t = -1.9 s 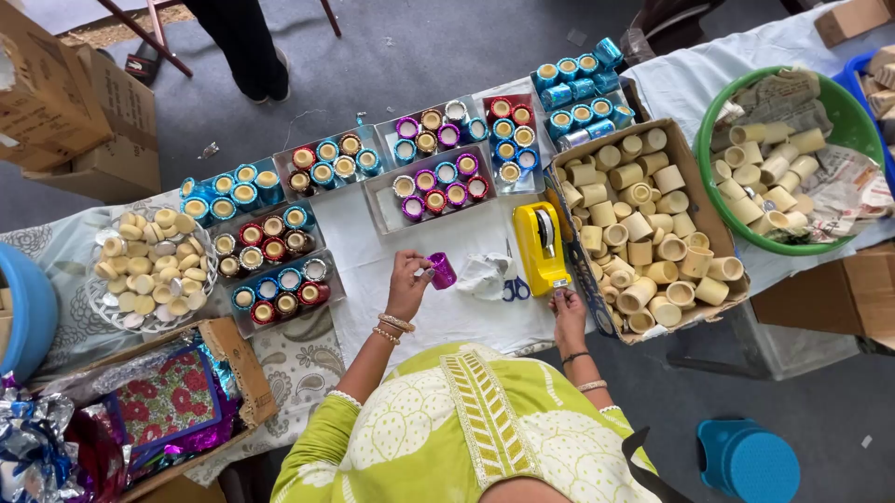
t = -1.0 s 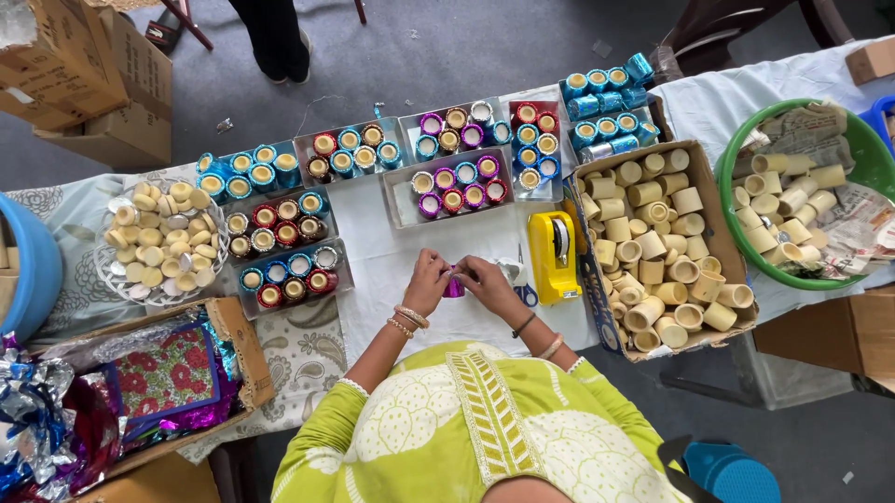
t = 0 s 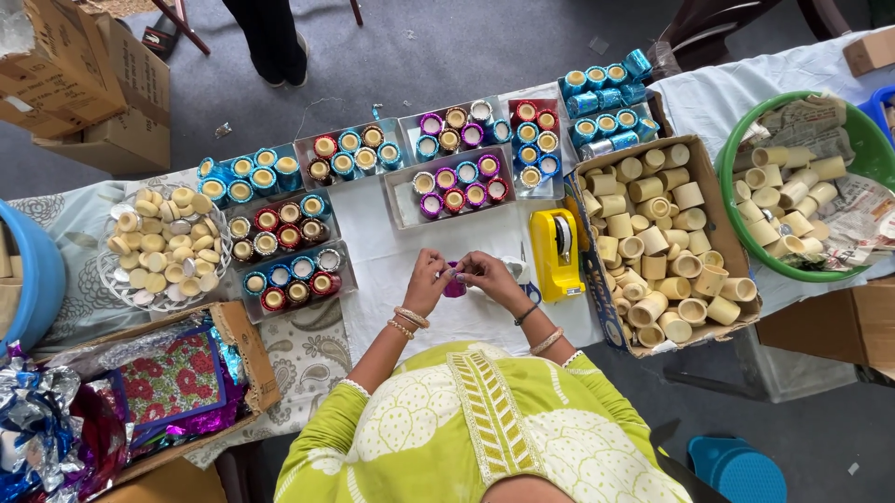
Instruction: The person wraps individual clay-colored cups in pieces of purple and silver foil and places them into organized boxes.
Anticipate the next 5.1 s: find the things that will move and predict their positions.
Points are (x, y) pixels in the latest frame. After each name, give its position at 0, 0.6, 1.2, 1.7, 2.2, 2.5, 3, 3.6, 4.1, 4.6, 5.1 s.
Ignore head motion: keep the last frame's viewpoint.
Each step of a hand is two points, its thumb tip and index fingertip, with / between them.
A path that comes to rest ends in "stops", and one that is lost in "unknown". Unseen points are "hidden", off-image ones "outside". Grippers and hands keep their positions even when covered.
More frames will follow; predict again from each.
purple foil-wrapped cup: (454, 282) (453, 272) (455, 268) (439, 257) (434, 260) stops
small round beige insert: hidden hidden hidden hidden (416, 298) (420, 285) (421, 276) (423, 264) stops
white wiping rag: (512, 270) (512, 270) (512, 270) (512, 270) (490, 281) (476, 278) (459, 290) (477, 291) (469, 295) stops
left hand: (453, 272)/(447, 274) (450, 268)/(446, 269) (452, 282)/(450, 272) (437, 270)/(437, 265) (421, 308)/(415, 279) (428, 294)/(420, 277) (453, 296)/(446, 275) (428, 276)/(423, 255) (431, 275)/(435, 251) (430, 263)/(424, 251) (430, 263)/(424, 259)
right hand: (459, 276)/(459, 269) (456, 285)/(458, 253) (453, 290)/(454, 257) (462, 283)/(470, 249) (501, 288)/(503, 276) (483, 272)/(483, 262) (454, 289)/(455, 281) (505, 281)/(500, 278) (499, 299)/(494, 293) stops

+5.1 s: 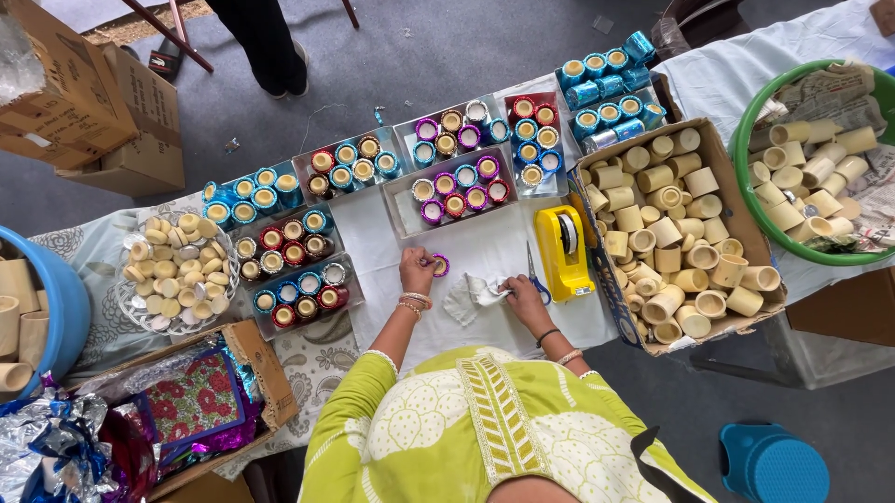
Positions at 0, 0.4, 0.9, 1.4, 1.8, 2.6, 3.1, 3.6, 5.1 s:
purple foil-wrapped cup: (438, 265) (437, 266) (435, 267) (402, 200) (405, 195) stops
small round beige insert: (438, 265) (437, 266) (435, 267) (401, 200) (405, 195) stops
white wiping rag: (475, 296) (473, 295) (468, 296) (468, 296) (468, 296) (468, 296) (509, 244) (524, 230) (508, 231)
left hand: (437, 262)/(430, 259) (437, 263)/(422, 249) (446, 276)/(432, 250) (412, 209)/(400, 184) (411, 206)/(407, 179) (428, 266)/(419, 246) (421, 330)/(411, 298) (423, 330)/(411, 297) (432, 282)/(439, 285)
right hand: (508, 295)/(501, 290) (507, 291)/(501, 287) (486, 283)/(490, 276) (490, 280)/(493, 273) (489, 279)/(493, 271) (488, 280)/(492, 271) (517, 263)/(511, 255) (644, 214)/(654, 202) (508, 253)/(511, 237)

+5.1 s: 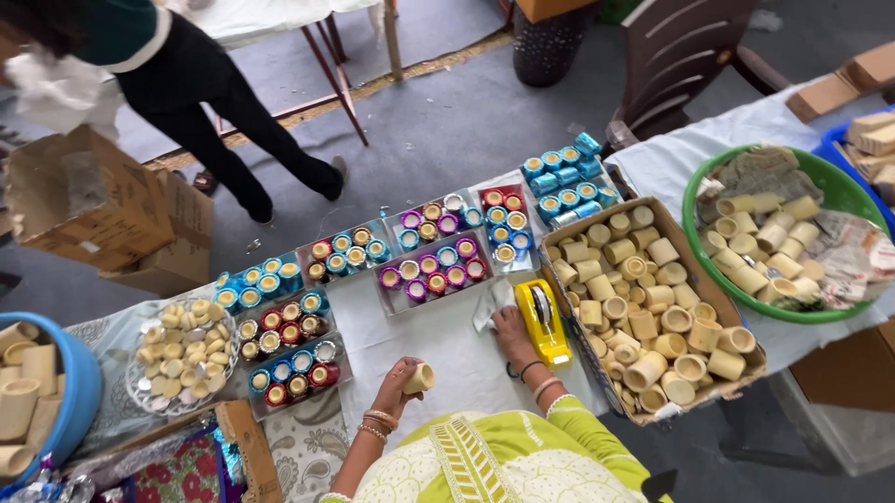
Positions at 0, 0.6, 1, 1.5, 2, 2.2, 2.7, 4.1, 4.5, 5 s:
white wiping rag: (488, 310) (422, 351) (448, 336) (409, 346) (462, 338) (446, 336) (437, 342) (458, 352) (502, 362) (490, 374)
bare clay-colored cup: (418, 379) (426, 363) (431, 352) (437, 361) (445, 355) (437, 350) (442, 367) (445, 339) (446, 342) (433, 339)
left hand: (412, 360)/(421, 363) (414, 339)/(426, 343) (427, 338)/(425, 340) (426, 336)/(435, 346) (450, 378)/(439, 344) (436, 367)/(426, 343) (445, 391)/(449, 366) (442, 360)/(429, 319) (440, 359)/(431, 326) (440, 356)/(424, 328)
right hand: (491, 332)/(493, 317) (439, 366)/(437, 350) (445, 355)/(443, 343) (444, 364)/(424, 347) (457, 343)/(454, 350) (453, 341)/(455, 351) (447, 372)/(436, 368) (453, 347)/(450, 340) (489, 343)/(493, 340) (493, 327)/(494, 350)

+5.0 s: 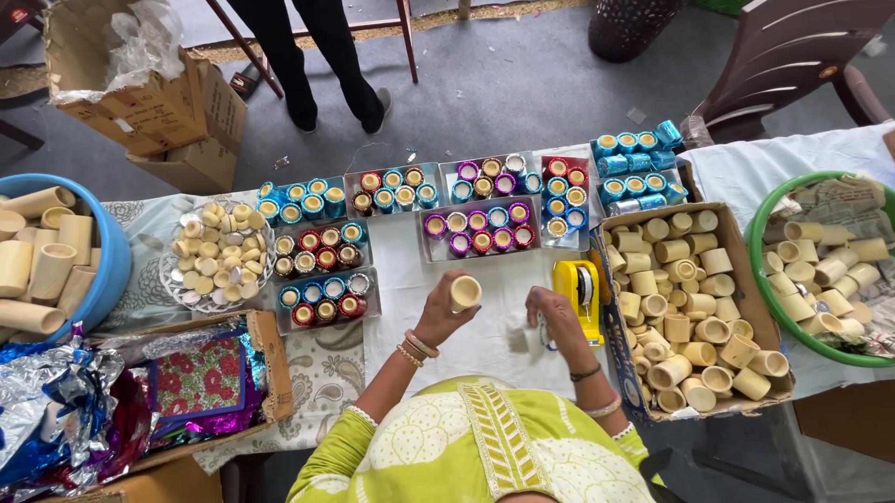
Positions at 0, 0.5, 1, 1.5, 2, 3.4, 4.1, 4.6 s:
white wiping rag: (526, 338) (488, 298) (496, 297) (501, 332) hidden (512, 291) (501, 291) (501, 291)
floral cloth pad with blue border: (196, 379) (196, 379) (196, 379) (196, 379) (196, 379) (196, 379) (154, 379) (135, 389)
left hand: (476, 309)/(468, 280) (476, 290)/(480, 282) (488, 313)/(475, 299) (482, 312)/(476, 287) (452, 311)/(453, 278) (220, 341)/(218, 343) (252, 378)/(247, 377) (271, 351)/(265, 355)
right hand: (535, 293)/(530, 315) (487, 309)/(484, 282) (499, 278)/(475, 272) (499, 306)/(492, 322) (473, 350)/(469, 351) (526, 307)/(520, 284) (541, 329)/(538, 304) (550, 336)/(548, 309)

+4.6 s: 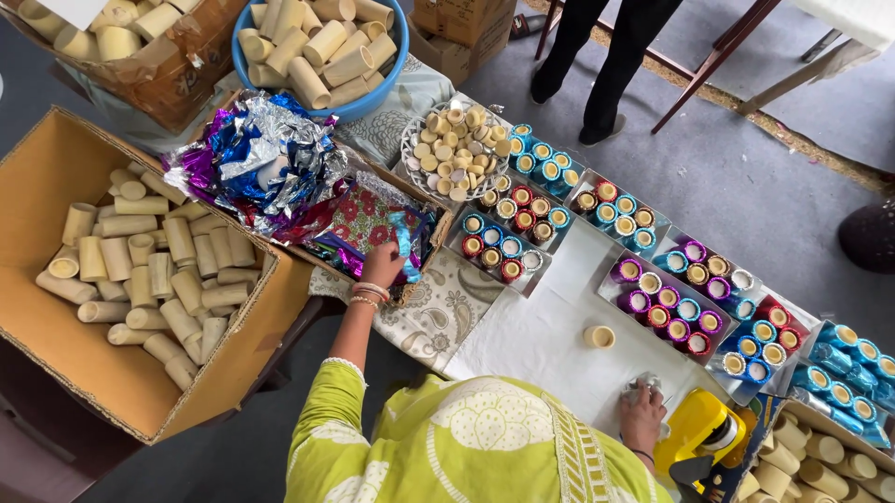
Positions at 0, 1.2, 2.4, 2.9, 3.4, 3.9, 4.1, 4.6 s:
purple and silver foil sheet: (377, 264) (377, 264) (377, 264) (377, 264) (377, 264) (377, 264) (377, 264) (352, 239)
floral cloth pad with blue border: (361, 218) (361, 218) (361, 218) (361, 218) (358, 203) (339, 206) (334, 211) (326, 205)
left hand: (406, 258)/(399, 256) (359, 249)/(364, 246) (305, 220)/(302, 208) (350, 238)/(349, 227) (365, 235)/(390, 223) (337, 248)/(361, 226) (336, 245)/(358, 225) (327, 241)/(350, 218)
right hand: (626, 452)/(644, 430) (624, 402)/(642, 382) (620, 400)/(637, 380) (618, 401)/(636, 382) (620, 421)/(640, 404) (608, 353)/(619, 344) (526, 302)/(525, 291) (385, 277)/(374, 247)

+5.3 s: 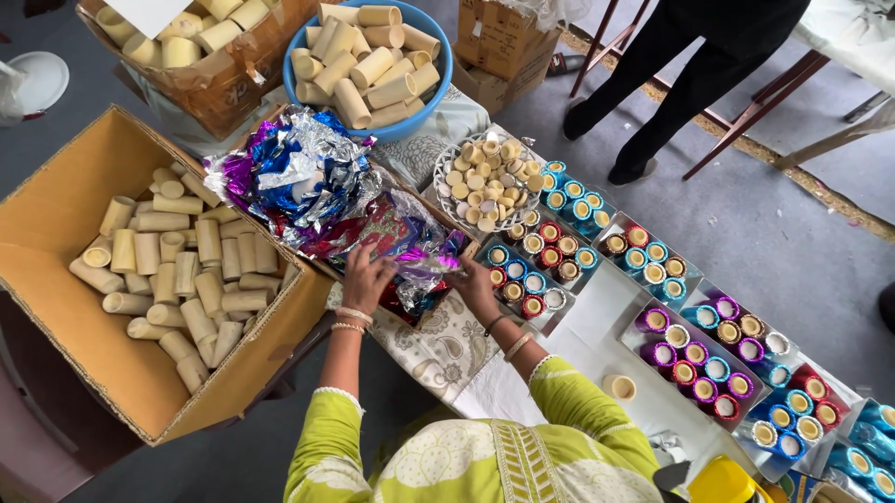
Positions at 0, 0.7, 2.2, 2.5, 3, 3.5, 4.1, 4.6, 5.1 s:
purple and silver foil sheet: (424, 257) (467, 263) outside outside outside outside outside outside outside
floral cloth pad with blue border: (375, 231) (381, 247) (406, 278) stops
left hand: (395, 267)/(391, 260) (390, 299)/(391, 280) (595, 384)/(596, 376) (606, 383)/(615, 377) (620, 388)/(633, 399) (632, 369)/(636, 350) (622, 360)/(624, 329) (620, 357)/(621, 327) (630, 387)/(650, 357)
right hand: (445, 273)/(450, 266) (486, 263)/(482, 257) (663, 411)/(665, 400) (659, 448)/(671, 433) (688, 452)/(684, 443) (687, 440)/(712, 431) (687, 442)/(694, 432) (654, 434)/(648, 442) (722, 456)/(727, 439)

